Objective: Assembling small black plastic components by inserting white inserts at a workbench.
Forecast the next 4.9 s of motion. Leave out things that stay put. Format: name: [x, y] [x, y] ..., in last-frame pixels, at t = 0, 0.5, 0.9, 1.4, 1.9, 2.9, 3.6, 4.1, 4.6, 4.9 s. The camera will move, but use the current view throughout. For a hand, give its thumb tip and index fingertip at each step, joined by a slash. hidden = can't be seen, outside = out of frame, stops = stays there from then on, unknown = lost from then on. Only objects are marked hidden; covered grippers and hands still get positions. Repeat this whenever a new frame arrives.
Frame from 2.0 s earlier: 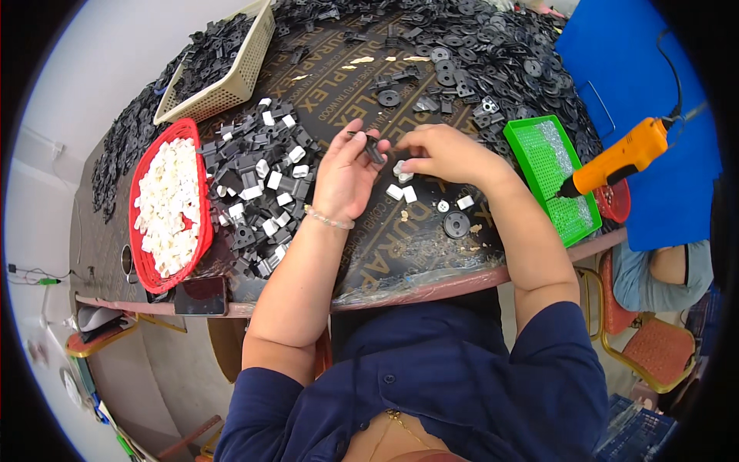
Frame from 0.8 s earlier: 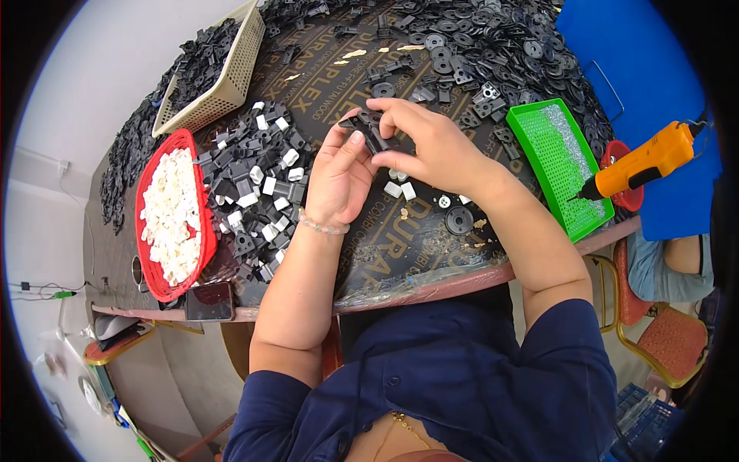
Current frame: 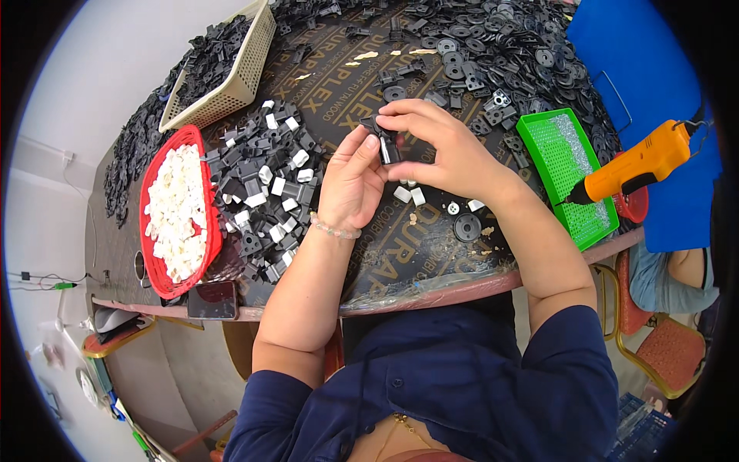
black plastic housing piece: [382, 140] [402, 137] [399, 138] [358, 125] [359, 131] hidden hidden hidden hidden hidden
black plastic mating half: [389, 141] [406, 136] [403, 137] [360, 127] [356, 133] hidden hidden hidden hidden hidden
white plastic insert: [414, 179] [414, 179] [414, 179] [404, 161] [392, 140] hidden hidden hidden hidden hidden
black plastic mating half: hidden hidden hidden hidden hidden hidden hidden hidden [418, 126] [397, 144]
left hand: [373, 138]/[378, 124] [399, 154]/[397, 139] [396, 157]/[392, 146] [363, 136]/[350, 117] [373, 139]/[352, 120] [358, 142]/[376, 136] [361, 140]/[374, 133] [368, 136]/[388, 123] [373, 139]/[374, 124] [378, 142]/[383, 130]
right hand: [399, 167]/[384, 121] [412, 139]/[407, 128] [409, 139]/[406, 130] [418, 181]/[413, 172] [395, 140]/[392, 131] [254, 190]/[234, 134] [432, 82]/[421, 78] [459, 115]/[459, 106] [429, 138]/[421, 109] [411, 150]/[399, 119]

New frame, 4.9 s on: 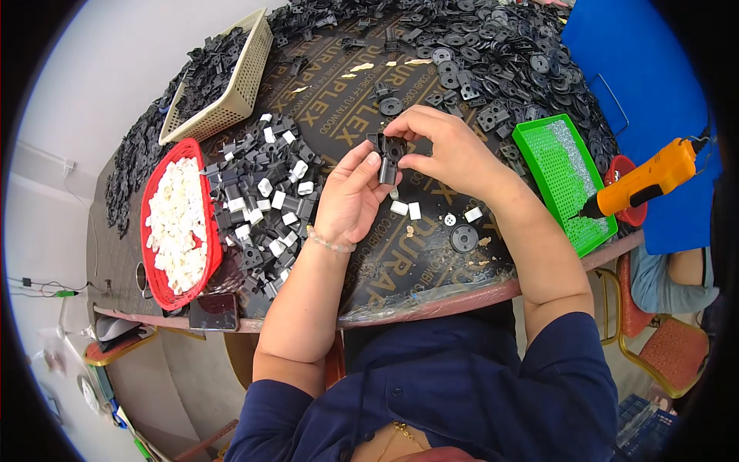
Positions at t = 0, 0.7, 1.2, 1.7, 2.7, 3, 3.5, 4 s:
black plastic housing piece: [380, 155] [392, 153] [364, 134] [347, 147] [363, 144] [356, 127] hidden hidden
black plastic mating half: [391, 157] [396, 152] [366, 134] [345, 149] [363, 144] [356, 127] hidden hidden
white plastic insert: [415, 210] [415, 210] [415, 210] [392, 150] [383, 154] [359, 147] hidden hidden
left hand: [373, 156]/[378, 143] [393, 168]/[390, 154] [368, 153]/[369, 146] [361, 152]/[344, 132] [368, 153]/[364, 131] [357, 148]/[382, 145] [364, 157]/[382, 153] [361, 163]/[376, 157]
right hand: [406, 163]/[393, 132] [406, 151]/[400, 137] [410, 202]/[424, 185] [389, 157]/[386, 143] [379, 160]/[371, 130] [353, 165]/[346, 119] [247, 110]/[251, 78] [291, 65]/[299, 45]

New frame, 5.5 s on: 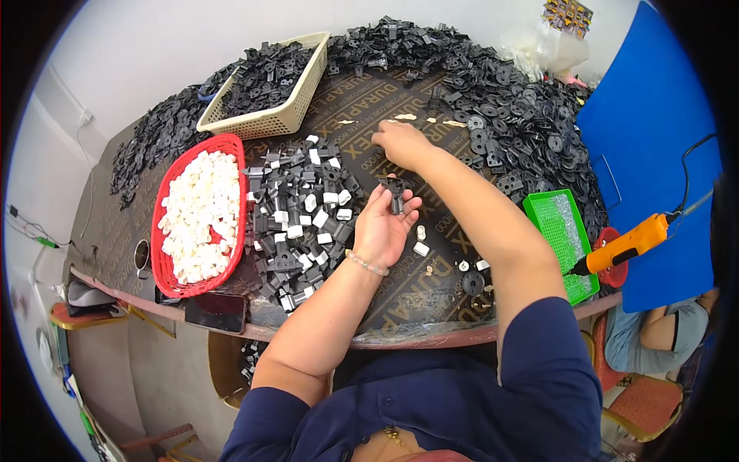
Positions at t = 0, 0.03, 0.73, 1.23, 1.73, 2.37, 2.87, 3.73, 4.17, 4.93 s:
black plastic housing piece: [395, 194] [395, 194] [436, 210] [440, 207] [411, 176] [402, 191] [408, 196] [434, 197] hidden hidden
black plastic mating half: hidden hidden [444, 210] [443, 206] [411, 176] [400, 190] [406, 195] [434, 197] hidden hidden
white plastic insert: [420, 232] [420, 232] [420, 232] [420, 232] [420, 232] [455, 199] [440, 204] [433, 225] hidden hidden
black plastic housing piece: hidden hidden [410, 130] [410, 130] [410, 130] [410, 130] [410, 130] [410, 130] [410, 130] [425, 190]
left hand: [388, 189]/[396, 179] [387, 190]/[392, 179] [430, 209]/[439, 199] [437, 220]/[435, 206] [412, 196]/[407, 189] [410, 198]/[394, 173] [419, 205]/[405, 179] [417, 199]/[428, 196] [409, 196]/[422, 196] [429, 206]/[421, 171]
right hand: [390, 147]/[376, 138] [392, 150]/[379, 139] [446, 218]/[446, 193] [451, 206]/[451, 197] [452, 199]/[448, 195] [447, 207]/[445, 199] [441, 207]/[436, 195] [428, 235]/[429, 181] [295, 185]/[289, 133] [440, 192]/[439, 176]

